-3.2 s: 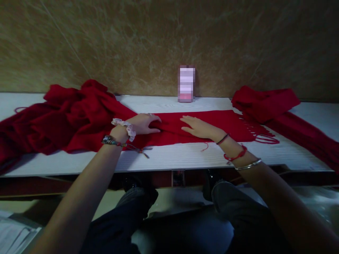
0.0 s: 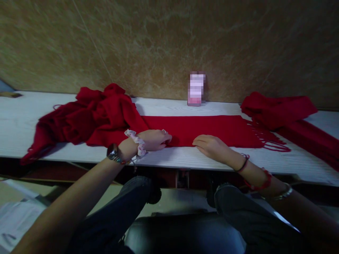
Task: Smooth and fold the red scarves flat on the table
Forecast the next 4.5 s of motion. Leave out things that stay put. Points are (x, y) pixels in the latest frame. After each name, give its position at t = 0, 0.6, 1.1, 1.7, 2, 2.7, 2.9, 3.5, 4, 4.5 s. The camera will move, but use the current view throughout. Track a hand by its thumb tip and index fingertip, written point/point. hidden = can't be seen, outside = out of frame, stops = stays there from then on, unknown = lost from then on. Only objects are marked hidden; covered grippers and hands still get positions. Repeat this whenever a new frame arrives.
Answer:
left hand: (166, 145)/(169, 143) (161, 139)/(169, 138) (173, 138)/(176, 139) (184, 141)/(189, 135) (188, 138)/(188, 139) (187, 141)/(189, 140) (189, 142)/(189, 141) (188, 145)/(189, 147) (195, 136)/(199, 137) (192, 139)/(192, 130)
right hand: (196, 146)/(192, 147) (207, 140)/(198, 140) (205, 141)/(200, 137) (216, 138)/(208, 137) (218, 138)/(214, 140) (220, 139)/(217, 142) (221, 139)/(217, 141) (222, 146)/(214, 146) (216, 140)/(212, 143) (214, 139)/(211, 133)

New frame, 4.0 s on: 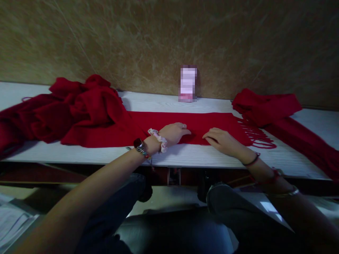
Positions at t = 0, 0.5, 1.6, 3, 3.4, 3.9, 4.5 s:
left hand: (185, 134)/(190, 134) (183, 136)/(183, 127) (184, 138)/(177, 123) (179, 127)/(175, 115) (176, 123)/(174, 115) (173, 121)/(169, 113) (155, 120)/(151, 113)
right hand: (206, 138)/(202, 140) (205, 136)/(202, 130) (189, 126)/(184, 119) (189, 126)/(185, 119) unknown

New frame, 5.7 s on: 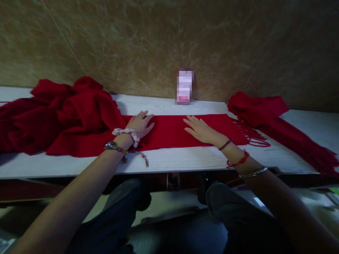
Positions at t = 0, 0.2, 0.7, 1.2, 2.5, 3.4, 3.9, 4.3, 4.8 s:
left hand: (154, 124)/(153, 116) (165, 132)/(169, 127) (165, 134)/(170, 128) (157, 137)/(163, 132) (138, 146)/(150, 142) (143, 144)/(148, 143) (149, 150)/(161, 146) (146, 150)/(160, 146) (173, 144)/(179, 141)
right hand: (187, 130)/(184, 121) (185, 134)/(182, 125) (199, 133)/(196, 125) (174, 139)/(171, 127) (172, 143)/(162, 138) (179, 139)/(178, 142) (183, 142)/(180, 145) (209, 144)/(202, 143) (213, 140)/(206, 141)

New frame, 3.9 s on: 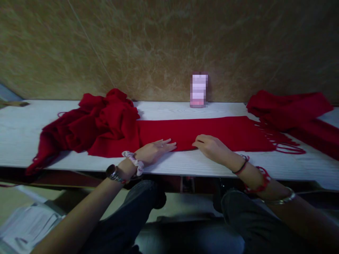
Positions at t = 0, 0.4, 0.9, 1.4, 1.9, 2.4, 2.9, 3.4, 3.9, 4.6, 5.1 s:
left hand: (165, 152)/(176, 149) (163, 152)/(175, 148) (188, 147)/(194, 144) (188, 149)/(190, 149) (187, 149)/(191, 149) (184, 157)/(192, 151) (175, 146)/(179, 137) (188, 137)/(187, 128) (152, 127)/(153, 121) (144, 131)/(142, 126) (98, 128)/(91, 125)
right hand: (197, 145)/(195, 148) (226, 148)/(217, 147) (229, 144)/(223, 145) (239, 144)/(233, 147) (232, 148)/(226, 146) (225, 152)/(221, 152) (200, 148)/(197, 136) (202, 148)/(198, 137) (202, 148)/(198, 137) (174, 144)/(173, 134) (174, 144)/(173, 134)

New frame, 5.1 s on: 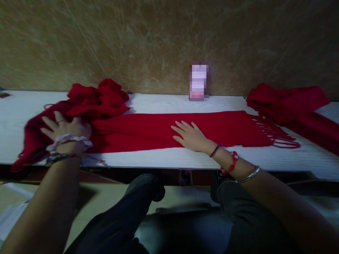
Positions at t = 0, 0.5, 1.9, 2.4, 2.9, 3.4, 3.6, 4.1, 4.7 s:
left hand: (91, 120)/(83, 118) (141, 135)/(145, 127) (127, 146)/(139, 141) (133, 146)/(147, 139) (135, 148)/(145, 140) (133, 150)/(143, 143) (134, 153)/(143, 144) (143, 136)/(149, 129) (157, 134)/(158, 124)
right hand: (173, 138)/(171, 127) (174, 138)/(172, 127) (173, 137)/(168, 129) (163, 150)/(156, 140) (166, 142)/(160, 144) (167, 145)/(162, 147) (168, 149)/(159, 150) (168, 145)/(161, 137) (166, 143)/(164, 129)

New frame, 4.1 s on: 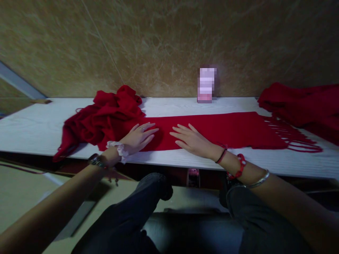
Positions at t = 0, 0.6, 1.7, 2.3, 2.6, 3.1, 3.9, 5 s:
left hand: (153, 136)/(158, 130) (166, 134)/(167, 125) (153, 142)/(156, 142) (149, 147)/(157, 146) (150, 148)/(157, 147) (148, 159)/(157, 150) (147, 157)/(157, 150) (158, 131)/(159, 124)
right hand: (176, 145)/(170, 137) (174, 143)/(173, 130) (170, 148)/(168, 144) (171, 147)/(170, 148) (171, 150)/(167, 151) (167, 146)/(160, 144) (159, 132)/(153, 127) (169, 140)/(166, 129)

